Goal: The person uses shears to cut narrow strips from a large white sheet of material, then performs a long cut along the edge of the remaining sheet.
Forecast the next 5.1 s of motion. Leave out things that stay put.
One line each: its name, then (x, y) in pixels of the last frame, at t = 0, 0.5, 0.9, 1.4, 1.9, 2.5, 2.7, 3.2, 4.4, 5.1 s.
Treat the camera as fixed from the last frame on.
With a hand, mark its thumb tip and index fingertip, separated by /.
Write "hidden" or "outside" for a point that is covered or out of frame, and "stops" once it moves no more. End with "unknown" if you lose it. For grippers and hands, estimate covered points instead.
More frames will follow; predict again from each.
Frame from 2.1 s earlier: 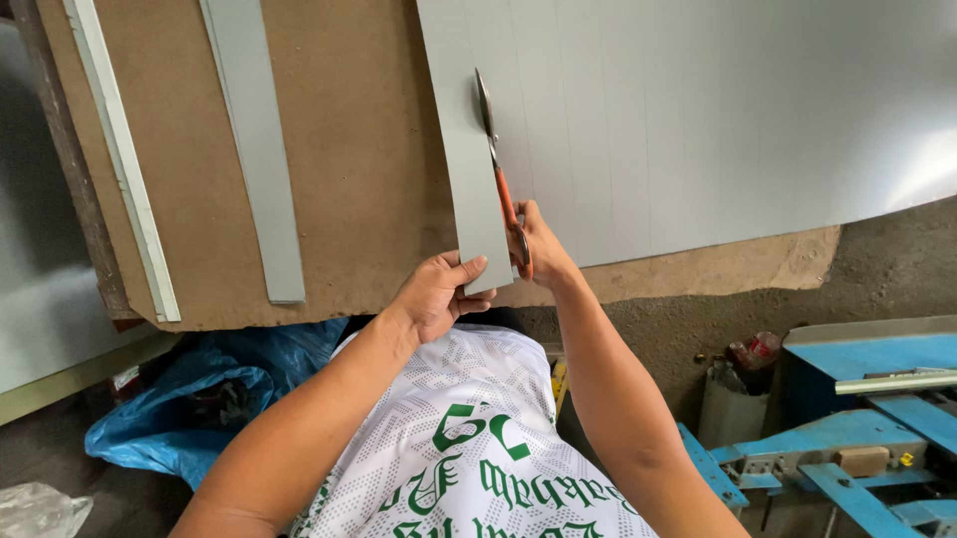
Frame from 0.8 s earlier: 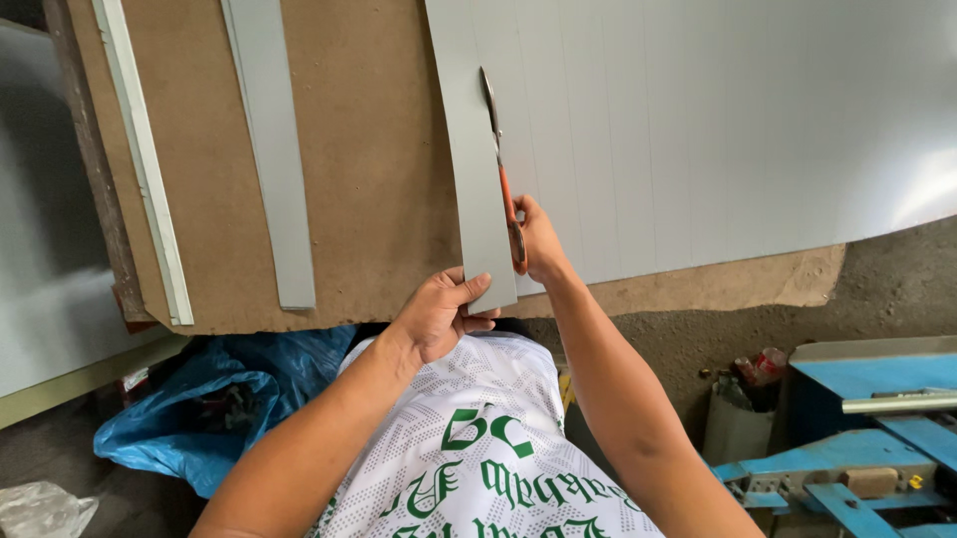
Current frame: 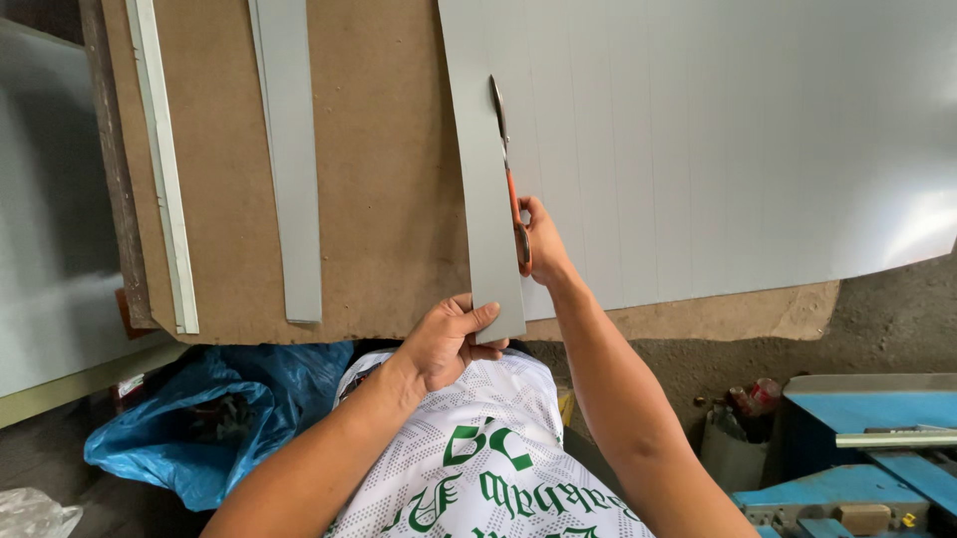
orange-handled shears: (508, 172) (514, 153) (510, 157) (511, 127) (507, 97) (502, 96) (499, 70) (498, 75) (486, 41) (479, 56)
large white sheet: (718, 138) (726, 135) (725, 130) (728, 128) (726, 130) (730, 113) (732, 118) (728, 112) (733, 115) (729, 142)
narrow white strip: (483, 172) (486, 169) (480, 165) (485, 159) (483, 163) (475, 147) (474, 153) (470, 155) (466, 203) (453, 215)
left hand: (492, 303)/(501, 316) (499, 315)/(508, 326) (495, 316)/(504, 329) (502, 322)/(512, 337) (499, 333)/(509, 347) (492, 328)/(503, 341) (499, 344)/(508, 359) (492, 346)/(504, 361) (500, 397)/(515, 409) (482, 384)/(495, 393)
right hand: (501, 218)/(508, 209) (499, 207)/(516, 191) (496, 210)/(515, 193) (507, 181)/(519, 168) (506, 155)/(526, 138) (492, 154)/(519, 135) (492, 125)/(520, 114) (489, 132)/(501, 122) (486, 97)/(501, 86) (487, 118)/(487, 98)

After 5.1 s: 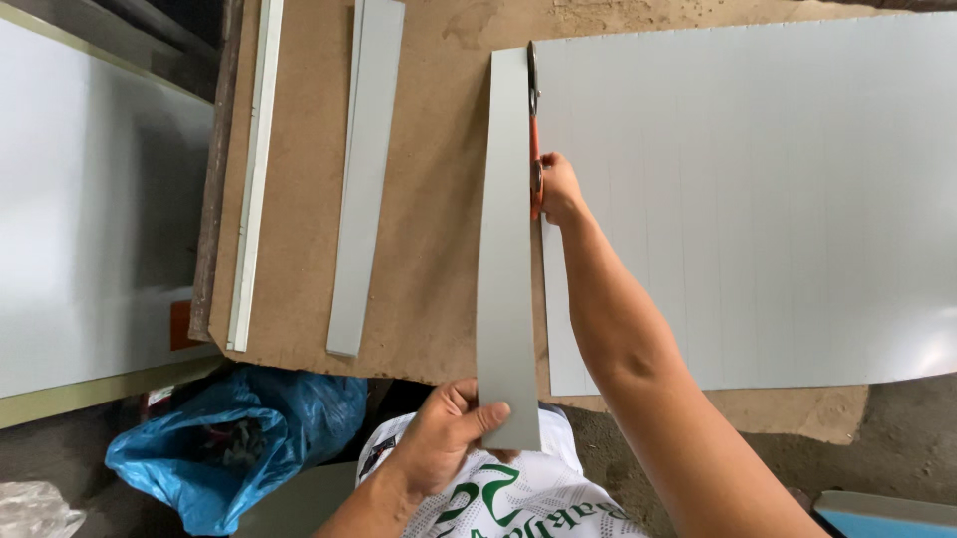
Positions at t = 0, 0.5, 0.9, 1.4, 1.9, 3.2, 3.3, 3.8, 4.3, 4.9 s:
orange-handled shears: (534, 129) (512, 266) (513, 275) (499, 286) (521, 304) (527, 309) (527, 310) (571, 339) (622, 362) (628, 407)
large white sheet: (755, 206) (755, 206) (755, 206) (755, 206) (755, 206) (755, 206) (755, 206) (755, 206) (755, 229) (747, 274)
narrow white strip: (507, 247) (393, 210) (375, 193) (372, 191) (376, 167) (391, 160) (394, 156) (394, 236) stops
left hand: (508, 402)/(518, 413) (392, 367)/(402, 363) (359, 337)/(354, 339) (386, 345)/(338, 321) (378, 327)/(337, 302) (377, 307)/(337, 298) (377, 308)/(336, 295) (531, 351)/(528, 341) (564, 360)/(557, 367) (559, 337)/(551, 343)
right hand: (534, 179)/(535, 163) (501, 309)/(518, 301) (499, 315)/(527, 308) (493, 320)/(520, 316) (522, 340)/(549, 346) (531, 355)/(548, 362) (532, 353)/(550, 361) (574, 396)/(589, 395) (616, 414)/(638, 421) (613, 454)/(615, 433)

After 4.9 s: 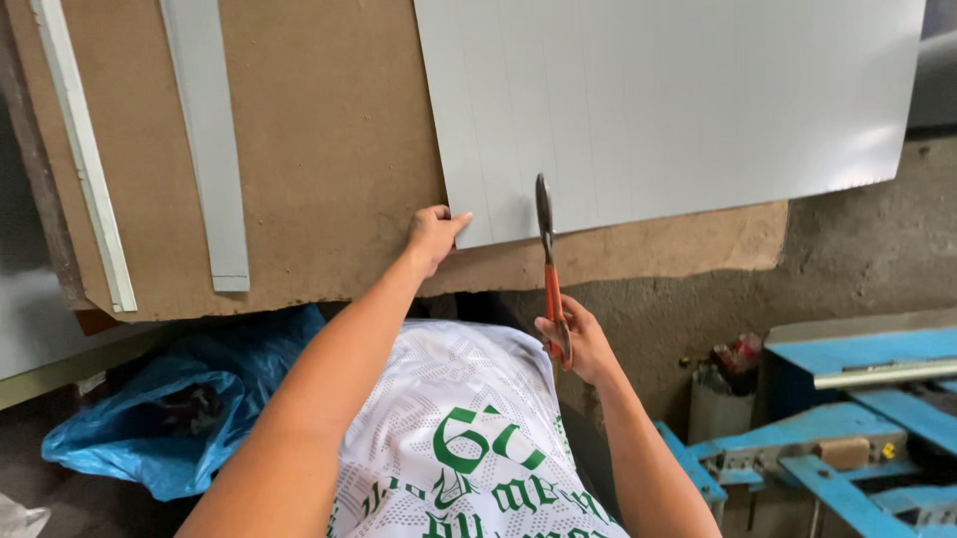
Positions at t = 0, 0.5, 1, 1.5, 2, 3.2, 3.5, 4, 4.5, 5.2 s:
orange-handled shears: (550, 269) (534, 319) (531, 296) (522, 297) (520, 296) (516, 277) (511, 262) (508, 260) (506, 245) (502, 236)
large white sheet: (665, 87) (666, 127) (669, 137) (666, 139) (665, 140) (662, 133) (658, 128) (657, 124) (656, 121) (654, 112)
left hand: (468, 213)/(462, 223) (489, 207)/(483, 217) (492, 209)/(489, 218) (485, 207)/(487, 213) (488, 207)/(487, 216) (482, 209)/(483, 215) (479, 215)/(483, 221) stops
right hand: (539, 320)/(544, 300) (539, 373)/(533, 369) (534, 353)/(523, 343) (517, 353)/(522, 347) (515, 352)/(520, 345) (505, 328)/(511, 325) (498, 312)/(507, 309) (502, 313)/(503, 306) (492, 293)/(513, 283) (491, 286)/(516, 278)

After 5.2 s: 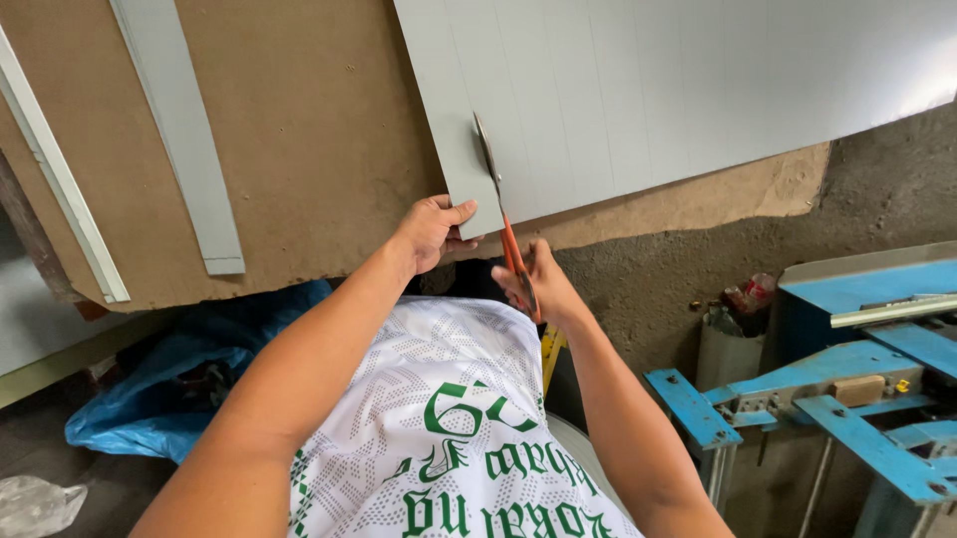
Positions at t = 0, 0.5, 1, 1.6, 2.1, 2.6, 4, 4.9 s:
orange-handled shears: (504, 218) (499, 207) (493, 193) (490, 185) (483, 171) (486, 172) (477, 134) (474, 114)
large white sheet: (665, 75) (666, 78) (666, 73) (667, 66) (675, 65) (685, 58) (688, 51) (693, 46)
narrow white strip: (456, 142) (455, 143) (450, 135) (448, 130) (448, 132) (449, 127) (440, 121) (438, 114)
left hand: (473, 202)/(480, 209) (469, 202)/(478, 210) (466, 202)/(475, 208) (464, 202)/(473, 209) (465, 205)/(476, 215) (462, 206)/(473, 216) (463, 221)/(472, 233) (466, 230)/(476, 242)
right hand: (495, 273)/(521, 262) (495, 269)/(507, 258) (482, 243)/(502, 236) (490, 249)/(496, 232) (483, 230)/(500, 218) (477, 231)/(491, 217) (474, 190)/(487, 178) (472, 160)/(484, 159)

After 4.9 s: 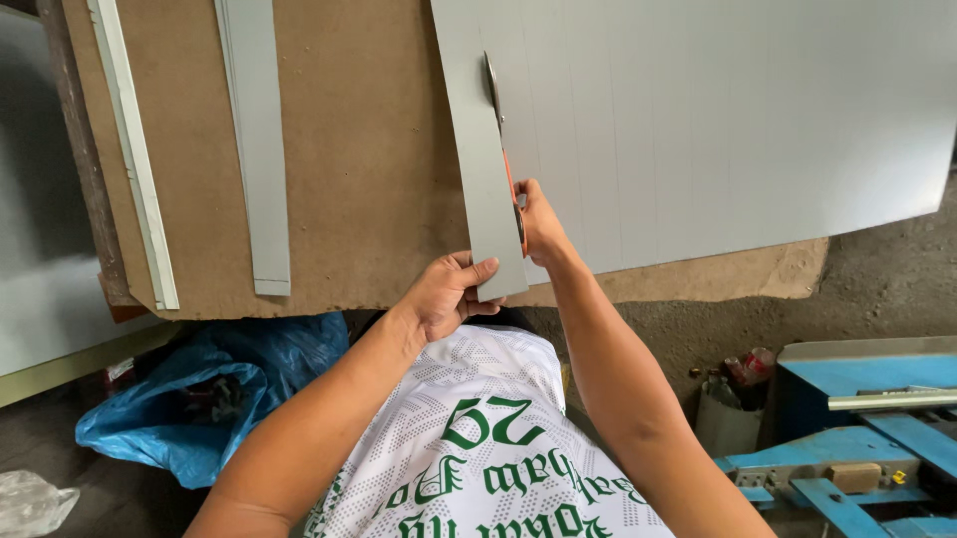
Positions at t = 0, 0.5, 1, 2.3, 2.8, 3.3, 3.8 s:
orange-handled shears: (505, 154) (504, 139) (500, 132) (493, 88) (490, 61) (488, 66) (478, 41)
large white sheet: (710, 120) (713, 113) (716, 98) (727, 80) (732, 76) (736, 61) (731, 60)
narrow white strip: (478, 152) (477, 152) (472, 141) (469, 128) (468, 124) (462, 112) (457, 110)
left hand: (492, 258)/(499, 269) (492, 266)/(499, 279) (487, 264)/(494, 277) (489, 280)/(498, 294) (491, 292)/(503, 305) (485, 290)/(496, 305) (483, 297)/(497, 311)
right hand: (499, 194)/(509, 195) (503, 183)/(520, 175) (504, 184)/(509, 178) (494, 147)/(511, 133) (483, 118)/(511, 99) (481, 112)/(506, 98) (477, 92)/(492, 79)

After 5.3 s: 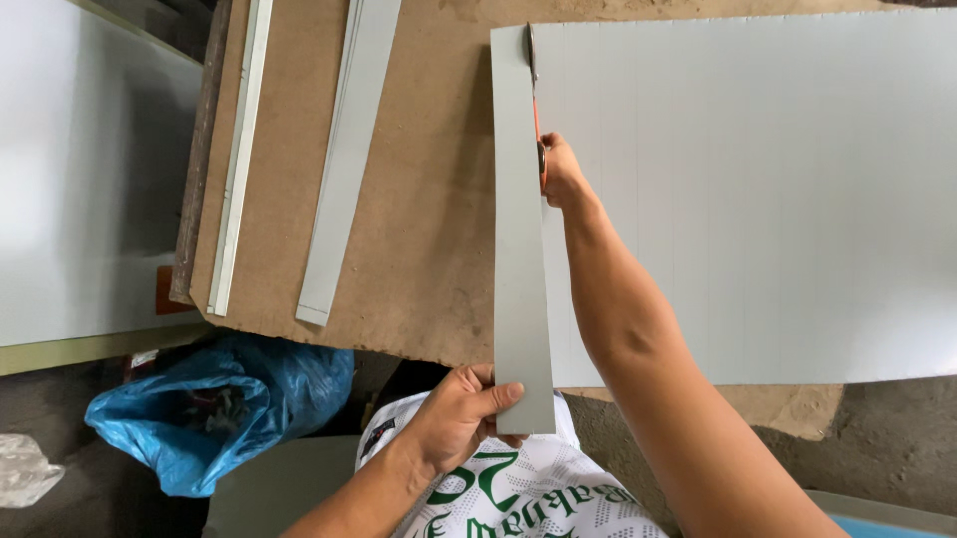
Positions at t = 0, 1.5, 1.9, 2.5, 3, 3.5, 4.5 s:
orange-handled shears: (537, 111) (529, 304) (530, 307) (527, 325) (617, 370) (618, 377) (600, 395)
large white sheet: (755, 200) (755, 200) (755, 200) (755, 200) (700, 210) (646, 204) (710, 244)
narrow white strip: (517, 224) (338, 215) (382, 229) stops
left hand: (519, 386)/(530, 397) (388, 301)/(348, 292) (386, 313)/(340, 296) (393, 313)/(355, 287) (512, 345)/(506, 344) (509, 339)/(503, 335) (522, 317)/(517, 321)
right hand: (524, 154)/(537, 147) (524, 344)/(540, 338) (523, 347)/(541, 341) (528, 367)/(540, 352) (583, 404)/(601, 392) (589, 411)/(606, 412) (573, 428)/(584, 420)

